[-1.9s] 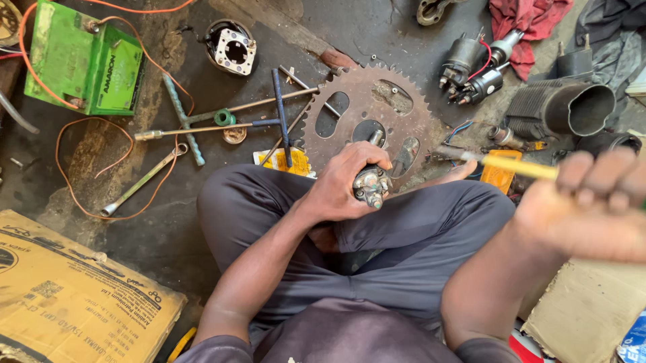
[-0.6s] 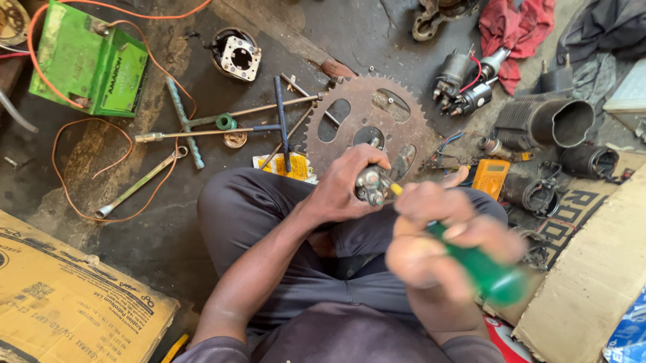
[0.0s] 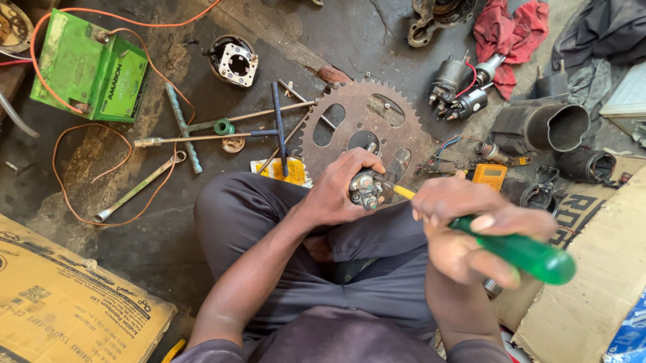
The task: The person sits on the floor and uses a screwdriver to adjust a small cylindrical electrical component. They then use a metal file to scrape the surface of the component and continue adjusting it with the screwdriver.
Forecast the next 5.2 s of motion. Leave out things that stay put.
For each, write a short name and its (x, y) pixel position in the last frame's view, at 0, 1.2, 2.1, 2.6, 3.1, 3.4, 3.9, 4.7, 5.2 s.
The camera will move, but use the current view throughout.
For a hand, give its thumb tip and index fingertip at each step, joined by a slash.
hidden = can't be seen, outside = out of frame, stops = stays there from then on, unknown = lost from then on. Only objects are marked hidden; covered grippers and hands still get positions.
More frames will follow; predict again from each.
small cylindrical starter solenoid: (365, 190) (368, 171) (388, 176) (380, 168) (380, 170) (371, 159) (370, 159) (380, 164) (390, 187)
green-handled screwdriver with yellow shaft: (449, 218) (468, 123) (409, 155) (410, 165) stops
worn yellow and black hacksaw blade (file): (508, 161) (508, 161) (508, 161) (508, 161) (508, 161) (508, 161) (508, 161) (501, 163) (577, 185)
left hand: (379, 202)/(378, 168) (394, 190)/(376, 149) (409, 201)/(401, 148) (404, 192)/(398, 148) (401, 193)/(398, 144) (391, 182)/(389, 132) (388, 178)/(388, 133) (398, 182)/(399, 142) (405, 200)/(413, 171)
right hand: (513, 281)/(497, 218) (490, 120)/(497, 118) (418, 106)/(408, 111) (399, 123)/(399, 124) (402, 124)/(408, 127) (388, 141)/(396, 127) (481, 145)/(481, 139) (502, 162)/(504, 157) (610, 203)/(593, 190)

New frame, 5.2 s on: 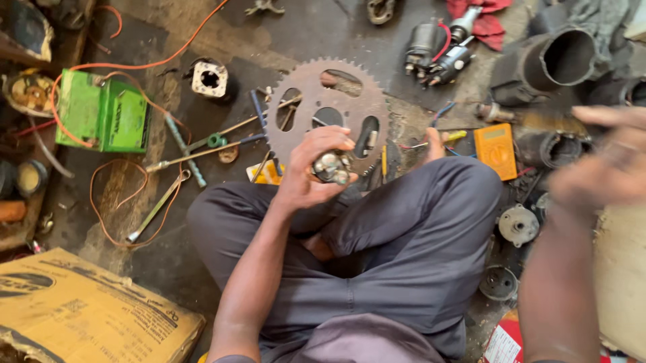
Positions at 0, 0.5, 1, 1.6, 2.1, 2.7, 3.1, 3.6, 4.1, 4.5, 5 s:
worn yellow and black hacksaw blade (file): (565, 123) (469, 213) (478, 197) (491, 172) (465, 172) (459, 205) (469, 172) (463, 200) (464, 201) (470, 188) (469, 188)
left hand: (354, 178)/(346, 145) (347, 179)/(344, 137) (340, 182)/(335, 146) (340, 183)/(337, 147) (347, 189)/(337, 149) (339, 191)/(327, 141) (345, 189)/(327, 138) (342, 190)/(326, 141) stops
right hand: (599, 133)/(579, 123) (476, 177)/(450, 180) (462, 184)/(439, 159) (434, 167)/(421, 152) (361, 166)/(364, 157) (351, 165)/(354, 159) (362, 163)/(365, 154) (356, 167)/(363, 158) (358, 164)/(363, 154) (359, 162)/(362, 153) (354, 165)/(358, 153)

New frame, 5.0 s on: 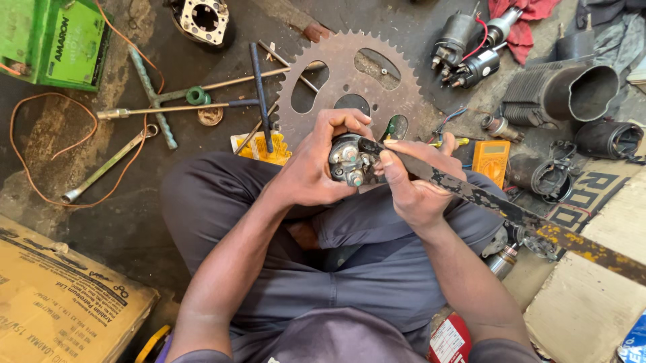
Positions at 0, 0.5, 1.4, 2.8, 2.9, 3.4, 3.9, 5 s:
worn yellow and black hacksaw blade (file): (505, 209) (514, 178) (507, 114) (512, 171) (512, 168) (476, 225) (504, 208) (509, 178)
right hand: (385, 159)/(391, 145) (398, 149)/(398, 137) (388, 142)/(386, 131) (390, 149)/(391, 138) (396, 146)/(397, 136) (384, 156)/(390, 151) (383, 155)/(390, 143) (393, 148)/(395, 136)

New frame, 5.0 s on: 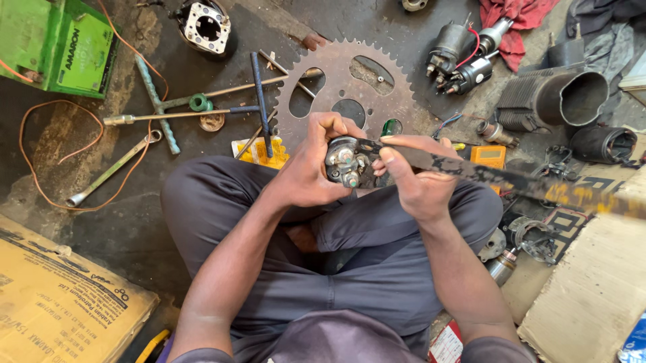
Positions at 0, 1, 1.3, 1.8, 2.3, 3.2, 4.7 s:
worn yellow and black hacksaw blade (file): (500, 178) (474, 229) (421, 227) (487, 211) (501, 169) (498, 182) (500, 169)
right hand: (388, 152)/(390, 140) (378, 164)/(386, 155) (374, 167)/(379, 163) (380, 161)/(387, 150) (385, 155)/(384, 143) (382, 157)/(383, 144) (384, 150)/(389, 139)

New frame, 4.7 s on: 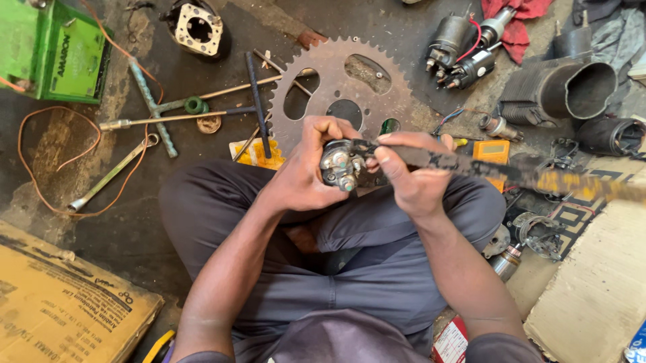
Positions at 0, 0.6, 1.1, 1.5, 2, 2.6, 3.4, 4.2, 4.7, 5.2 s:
worn yellow and black hacksaw blade (file): (500, 172) (526, 174) (508, 256) (444, 273) (394, 259) (429, 279) (399, 285) (460, 272) (460, 261) (447, 278)
left hand: (349, 186)/(337, 134) (352, 185)/(347, 123) (343, 185)/(357, 141) (349, 192)/(358, 145) stops
right hand: (381, 153)/(386, 142) (445, 145)/(453, 134) (429, 212)/(443, 198) (375, 208)/(386, 201) (359, 208)/(362, 197) (362, 209)/(366, 194) (363, 209)/(362, 203) (375, 202)/(374, 188) (377, 201)/(374, 191) (370, 205)/(372, 194)

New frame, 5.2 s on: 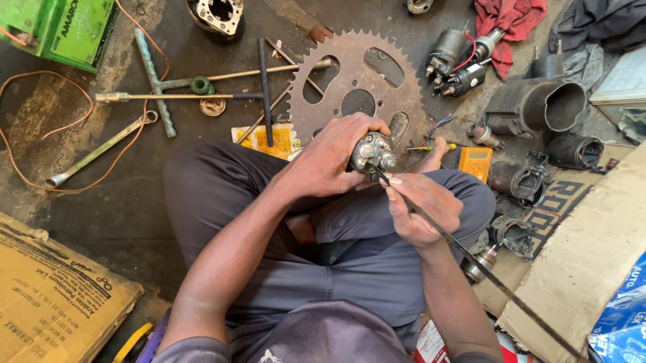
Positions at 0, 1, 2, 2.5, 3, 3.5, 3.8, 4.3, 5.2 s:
worn yellow and black hacksaw blade (file): (469, 257) (412, 266) (398, 261) (421, 261) (429, 273) (484, 246) (473, 228) (485, 236) (476, 226)
left hand: (369, 178)/(385, 132) (368, 177)/(386, 131) (365, 173)/(388, 131) (371, 178)/(387, 132) (369, 173)/(385, 128) (379, 175)/(392, 129) (382, 171)/(392, 125) stops
right hand: (395, 189)/(398, 178) (381, 193)/(380, 190) (374, 196)/(370, 193) (392, 198)/(396, 192) (395, 208)/(404, 197) (417, 199)/(418, 179) (417, 196)/(413, 177) (408, 186)/(404, 169) (407, 189)/(400, 171)

